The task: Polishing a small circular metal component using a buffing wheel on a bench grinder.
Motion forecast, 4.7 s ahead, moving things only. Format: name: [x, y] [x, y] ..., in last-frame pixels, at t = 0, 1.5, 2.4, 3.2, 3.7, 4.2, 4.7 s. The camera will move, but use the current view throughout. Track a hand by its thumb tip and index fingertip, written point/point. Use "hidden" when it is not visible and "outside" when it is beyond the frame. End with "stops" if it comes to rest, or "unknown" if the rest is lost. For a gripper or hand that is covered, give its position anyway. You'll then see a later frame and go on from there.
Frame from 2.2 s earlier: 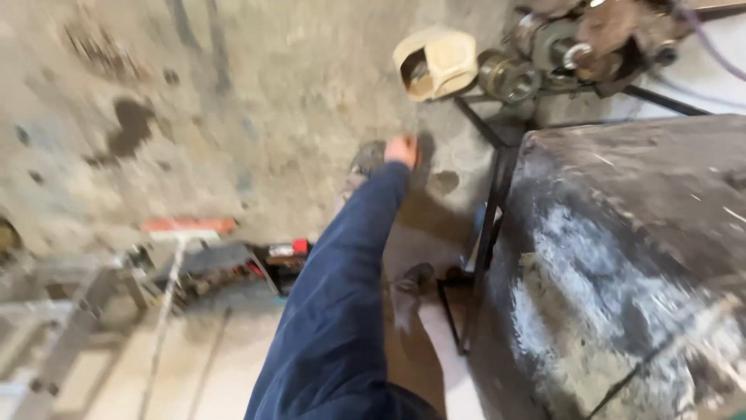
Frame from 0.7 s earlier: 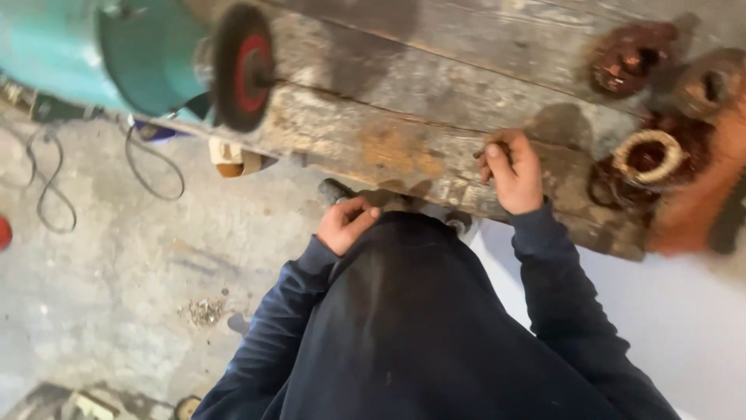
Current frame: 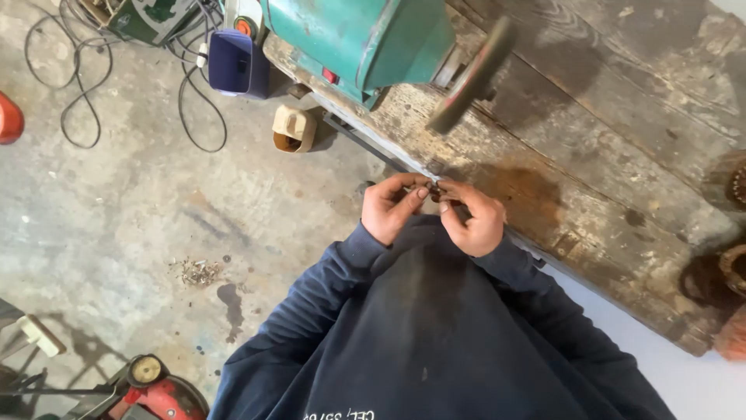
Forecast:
small metal component: [434, 189] [427, 155] stops
left hand: [423, 192]/[427, 182] [419, 156]/[425, 154] [420, 154]/[420, 162] [421, 154]/[422, 163] [421, 154]/[422, 165] stops
right hand: [444, 200]/[444, 183] [436, 157]/[433, 159] [439, 152]/[433, 160] [442, 147]/[435, 168] [442, 148]/[434, 170] [441, 147]/[435, 173] [438, 155]/[434, 167]

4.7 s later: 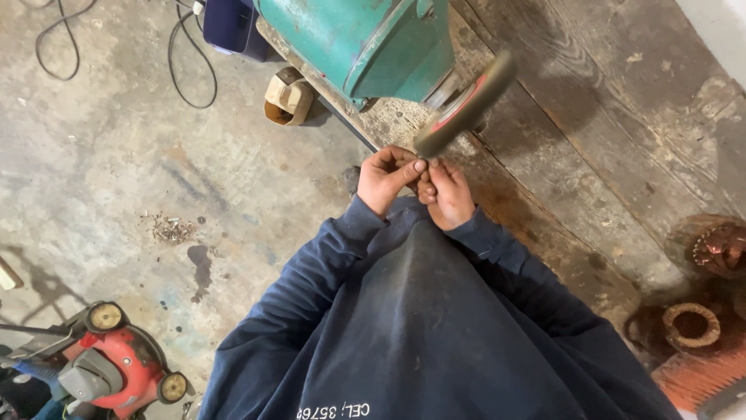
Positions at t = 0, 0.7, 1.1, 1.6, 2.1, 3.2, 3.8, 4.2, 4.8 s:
small metal component: [425, 162] [424, 155] [424, 157] [413, 168] [415, 180] [417, 161] [417, 162] [418, 162] [411, 166]
left hand: [417, 165]/[416, 164] [415, 158]/[416, 158] [415, 161]/[417, 160] [409, 177]/[418, 166] [398, 187]/[408, 167] [418, 183]/[405, 140] [418, 180]/[406, 142] [415, 178]/[407, 142] [400, 169]/[401, 158]
right hand: [434, 160]/[427, 172] [424, 156]/[411, 164] [423, 157]/[408, 164] [418, 172]/[406, 172] [417, 185]/[417, 181] [429, 163]/[420, 164] [431, 161]/[422, 163] [431, 161]/[421, 164] [426, 175]/[412, 176]

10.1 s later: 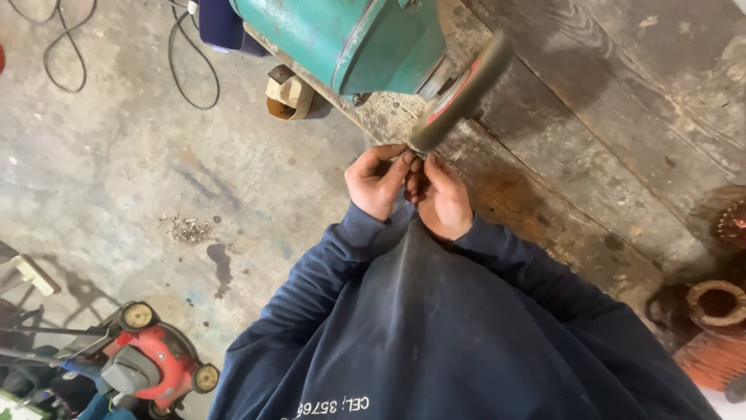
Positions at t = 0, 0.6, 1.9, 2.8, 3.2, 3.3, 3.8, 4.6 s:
right hand: [433, 157]/[420, 169] [432, 155]/[419, 158] [435, 154]/[419, 163] [433, 153]/[420, 155] [431, 161]/[416, 172] [427, 170]/[416, 170] [425, 163]/[427, 156] [431, 152]/[430, 168]

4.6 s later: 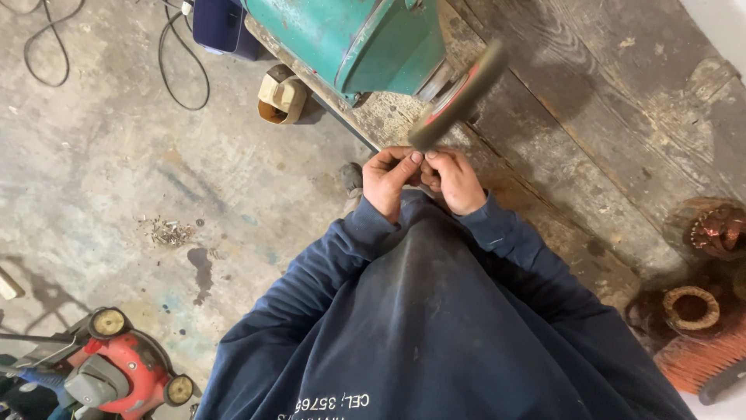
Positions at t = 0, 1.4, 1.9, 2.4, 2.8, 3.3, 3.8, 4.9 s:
small metal component: [423, 154] [421, 158] [419, 156] [422, 157] [420, 157] [414, 159] [411, 162] [332, 215]
left hand: [413, 156]/[417, 154] [412, 158]/[417, 159] [410, 159]/[415, 159] [412, 157]/[415, 161] [409, 156]/[412, 162] [404, 162]/[406, 159] [403, 161]/[407, 163] [320, 225]/[330, 205]
right hand: [430, 154]/[428, 170] [422, 163]/[426, 154] [423, 156]/[419, 162] [429, 157]/[429, 173] [430, 151]/[441, 174] [424, 158]/[432, 180] [415, 163]/[414, 164] [333, 216]/[338, 208]

